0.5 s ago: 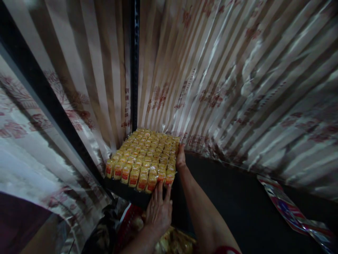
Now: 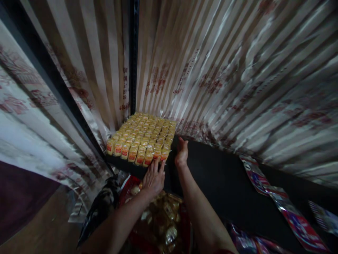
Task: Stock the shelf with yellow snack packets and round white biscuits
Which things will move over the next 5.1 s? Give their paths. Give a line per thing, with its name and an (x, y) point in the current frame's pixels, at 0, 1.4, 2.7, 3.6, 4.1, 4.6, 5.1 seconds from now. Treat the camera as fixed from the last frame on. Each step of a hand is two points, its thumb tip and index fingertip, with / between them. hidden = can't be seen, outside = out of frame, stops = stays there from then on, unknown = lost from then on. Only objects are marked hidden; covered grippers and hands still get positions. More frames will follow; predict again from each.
yellow snack packet: hidden (149, 196) (162, 176) (156, 159) stops
left hand: (162, 173)/(164, 160) (145, 201)/(148, 194) (157, 182)/(160, 168) (153, 174)/(156, 167) (153, 173)/(157, 166) unknown
right hand: (187, 141)/(180, 138) (157, 197)/(155, 196) (164, 185)/(163, 179) (158, 166)/(159, 164) (157, 167)/(158, 164) (156, 222)/(157, 220) unknown

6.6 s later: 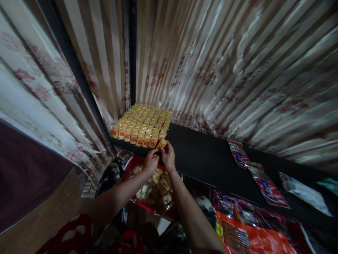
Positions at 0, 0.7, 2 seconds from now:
left hand: (158, 158)/(158, 150) (156, 156)/(160, 148) (161, 198)/(158, 200)
right hand: (162, 148)/(166, 141) (161, 148)/(163, 142) (161, 200)/(157, 187)

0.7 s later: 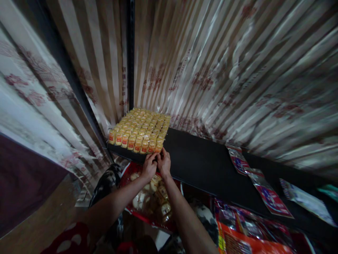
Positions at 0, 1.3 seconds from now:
left hand: (154, 163)/(158, 154) (159, 209)/(156, 211)
right hand: (160, 154)/(161, 148) (159, 210)/(156, 196)

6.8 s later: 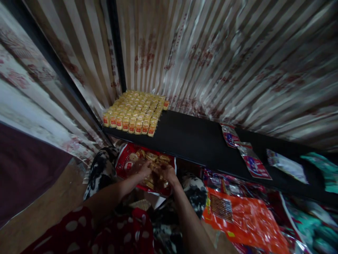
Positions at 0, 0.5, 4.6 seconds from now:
yellow snack packet: (156, 168) (160, 160) (166, 106)
left hand: (153, 169)/(154, 162) (157, 155)/(156, 157) (164, 160)/(168, 158)
right hand: (157, 168)/(157, 167) (166, 155)/(164, 154) (165, 158)/(163, 152)

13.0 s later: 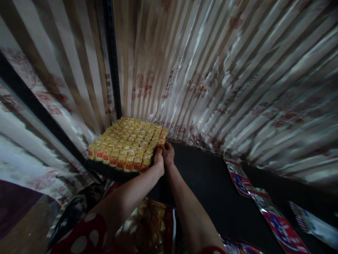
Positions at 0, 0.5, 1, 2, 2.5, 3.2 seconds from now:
right hand: (162, 145)/(164, 142) (162, 145)/(163, 142) (161, 151)/(164, 147) (138, 215)/(139, 210) (141, 206)/(141, 201) (143, 209)/(143, 209)

